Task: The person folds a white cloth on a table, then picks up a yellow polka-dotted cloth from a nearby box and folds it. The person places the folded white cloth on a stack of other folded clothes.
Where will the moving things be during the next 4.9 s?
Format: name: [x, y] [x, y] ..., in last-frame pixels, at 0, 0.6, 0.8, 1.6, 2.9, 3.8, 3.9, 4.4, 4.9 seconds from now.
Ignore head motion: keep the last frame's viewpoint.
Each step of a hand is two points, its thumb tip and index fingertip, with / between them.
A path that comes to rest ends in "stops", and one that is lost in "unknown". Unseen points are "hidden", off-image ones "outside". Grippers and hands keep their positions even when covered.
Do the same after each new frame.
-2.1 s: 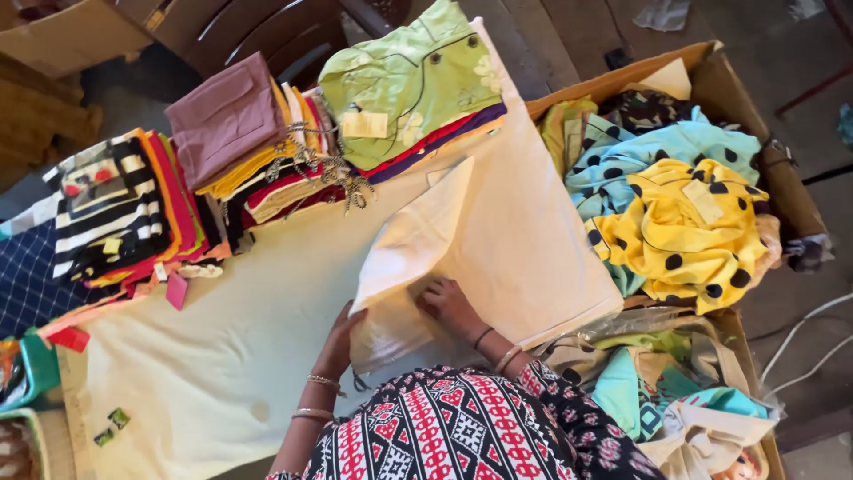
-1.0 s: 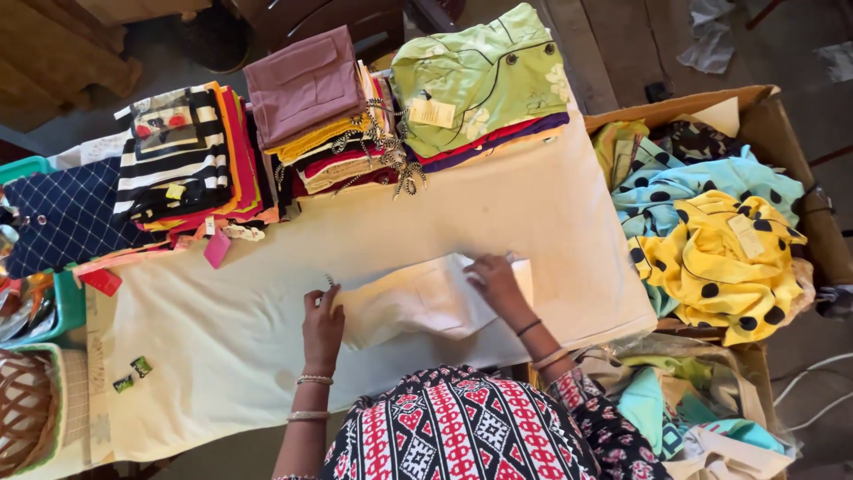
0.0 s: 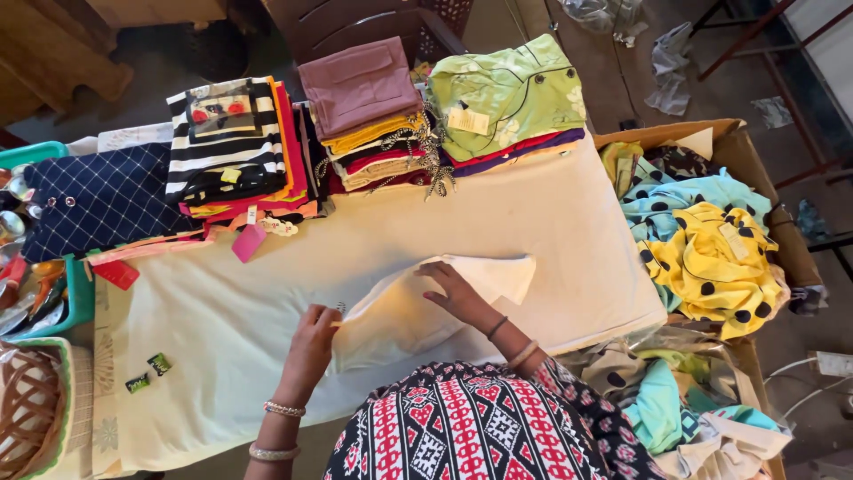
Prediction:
white drawstring pants: [420, 296] [414, 294] [408, 301] [354, 253] [392, 281] [396, 281] [398, 281] [407, 283] [414, 285]
left hand: [335, 329]/[338, 318] [391, 340]/[384, 309] [366, 336]/[362, 332] [273, 288]/[279, 283] [312, 301]/[277, 299] [307, 318]/[299, 325] [310, 321]/[301, 327] [352, 292]/[327, 277] [384, 234]/[375, 237]
right hand: [424, 296]/[419, 277] [393, 328]/[391, 317] [427, 345]/[423, 329] [521, 241]/[515, 233] [505, 262]/[514, 250] [507, 252]/[520, 237] [515, 262]/[517, 239] [489, 270]/[489, 259] [486, 279]/[487, 265]

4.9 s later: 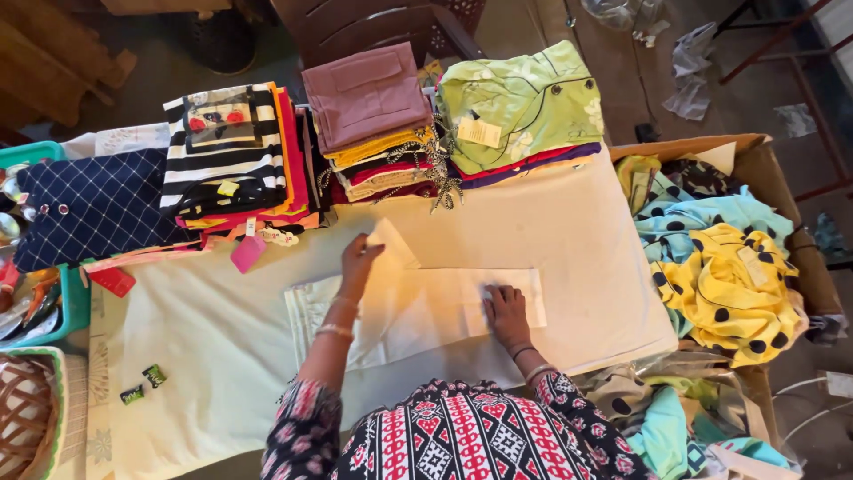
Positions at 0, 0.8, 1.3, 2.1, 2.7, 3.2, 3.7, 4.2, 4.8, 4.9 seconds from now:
white drawstring pants: [411, 304] [412, 310] [408, 314] [403, 284] [414, 270] [416, 276] [416, 283] [399, 288] [390, 290] [391, 290]
left hand: [381, 249]/[372, 251] [358, 294]/[354, 282] [314, 310]/[287, 303] [301, 268]/[285, 267] [368, 279]/[357, 255] [379, 275]/[358, 250] [379, 272]/[357, 247] [332, 306]/[316, 288] [353, 361]/[349, 348] [358, 347]/[359, 337]
right hand: [485, 301]/[486, 287] [484, 302]/[485, 287] [514, 291]/[527, 274] [523, 237]/[524, 234] [382, 298]/[372, 274] [477, 263]/[491, 231] [479, 290]/[490, 260] [531, 280]/[538, 262] [395, 369]/[389, 356] [435, 325]/[435, 321]

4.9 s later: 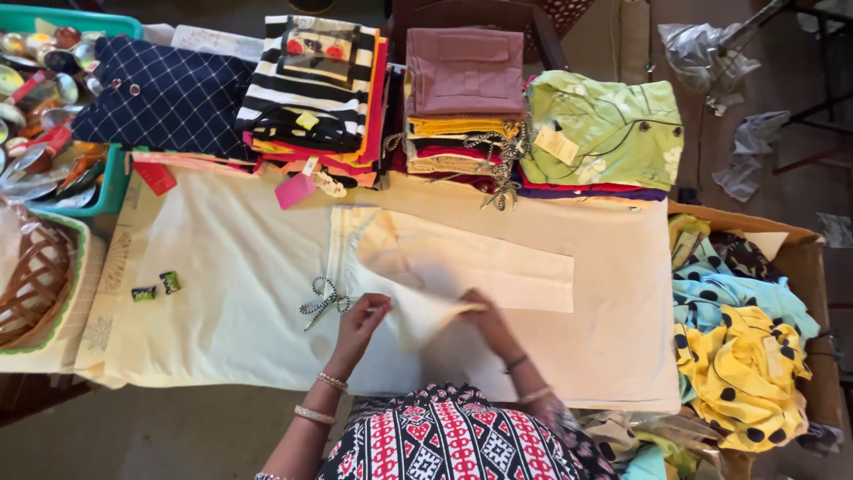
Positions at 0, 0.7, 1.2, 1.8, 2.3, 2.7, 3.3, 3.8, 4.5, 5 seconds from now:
white drawstring pants: [429, 267] [448, 259] [445, 256] [446, 256] [448, 261] [449, 262] [446, 261] [444, 259] [444, 258] [439, 249]
left hand: [385, 311]/[388, 302] [380, 284]/[372, 249] [359, 293]/[361, 282] [351, 297]/[360, 286] [439, 264]/[439, 240] [410, 245]/[398, 216] [374, 254]/[356, 226] [378, 273]/[362, 248] [403, 303]/[398, 286] [438, 294]/[438, 280]
right hand: [460, 313]/[460, 310] [579, 259]/[591, 249] [568, 257]/[573, 244] [574, 272]/[579, 263] [449, 268]/[450, 247] [514, 262]/[542, 239] [533, 262]/[563, 246] [538, 260]/[572, 249] [551, 279]/[577, 270] [519, 261]/[540, 250]

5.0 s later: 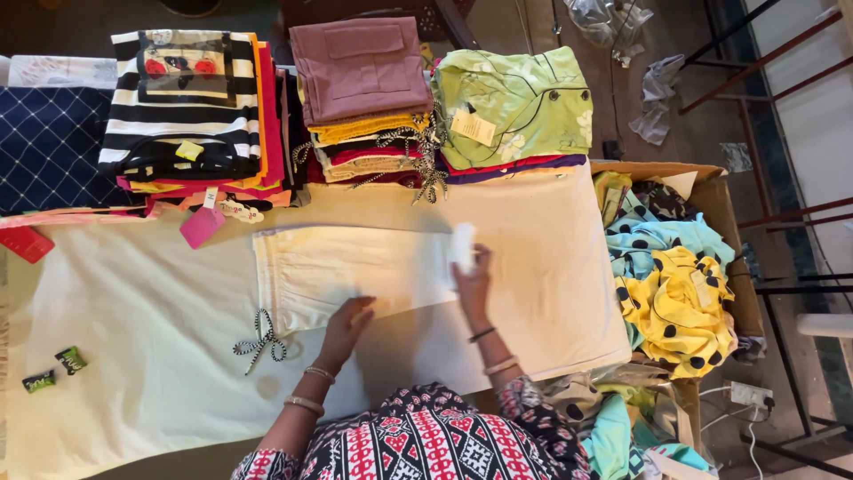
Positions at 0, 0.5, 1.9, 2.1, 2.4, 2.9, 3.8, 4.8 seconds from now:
white drawstring pants: [367, 269] [347, 272] [344, 277] [344, 278] [350, 277] [349, 273] [345, 277] [323, 283]
left hand: [375, 317]/[373, 301] [379, 289]/[367, 259] [393, 300]/[397, 265] [391, 298]/[395, 262] [383, 299]/[388, 264] [382, 295]/[375, 266] [403, 296]/[391, 260] [301, 294]/[289, 273]
right hand: [451, 265]/[470, 249] [424, 292]/[424, 282] [403, 291]/[402, 277] [406, 296]/[406, 282] [413, 324]/[421, 303] [436, 285]/[428, 270] [438, 296]/[452, 270] [347, 315]/[346, 312]

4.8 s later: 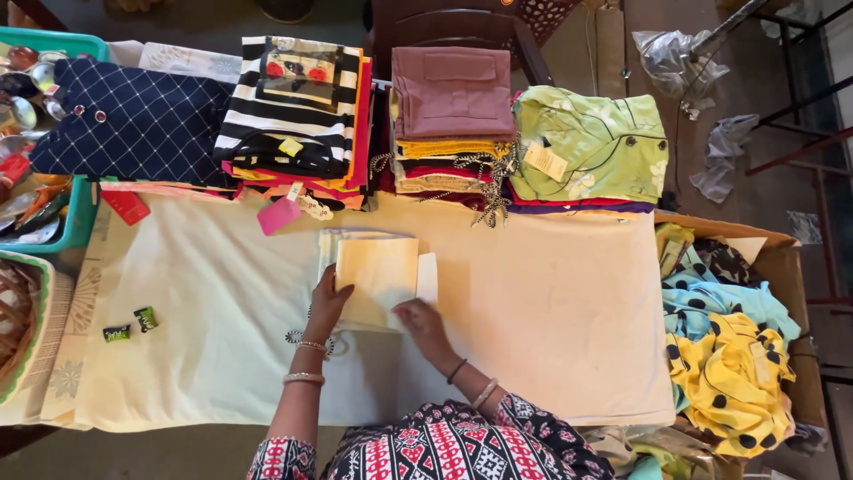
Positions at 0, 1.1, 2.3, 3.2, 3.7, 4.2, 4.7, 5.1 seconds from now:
white drawstring pants: [377, 280] [370, 274] [372, 277] [418, 286] [425, 294] [479, 218] [477, 96] [470, 79]
left hand: [354, 287]/[346, 265] [380, 285]/[371, 256] [367, 262]/[358, 213] [394, 304]/[375, 275] [397, 327]/[400, 282] [437, 260]/[439, 205] [440, 128]/[433, 99] [473, 105]/[463, 63]
right hand: [397, 314]/[395, 311] [382, 289]/[384, 255] [393, 299]/[409, 276] [446, 297]/[471, 272] [440, 322]/[465, 286] [499, 259]/[505, 216] [502, 128]/[509, 105] [483, 84]/[491, 60]

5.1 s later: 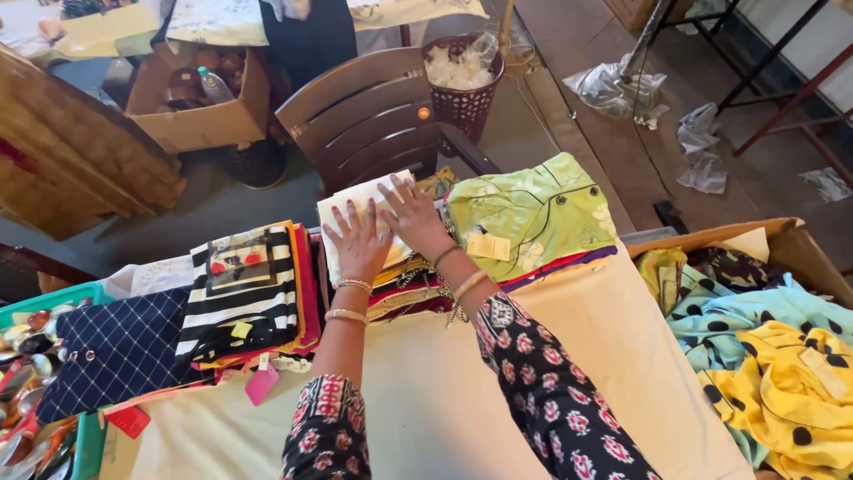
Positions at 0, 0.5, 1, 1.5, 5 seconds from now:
yellow polka-dot cloth: [792, 393] [792, 393] [792, 393] [792, 393] outside
left hand: [391, 230]/[367, 200] [398, 248]/[379, 214] [395, 240]/[376, 212] [395, 271]/[377, 241] unknown
right hand: [387, 213]/[386, 190] [390, 236]/[388, 209] [393, 237]/[394, 212] [475, 313]/[487, 291] outside/[628, 477]

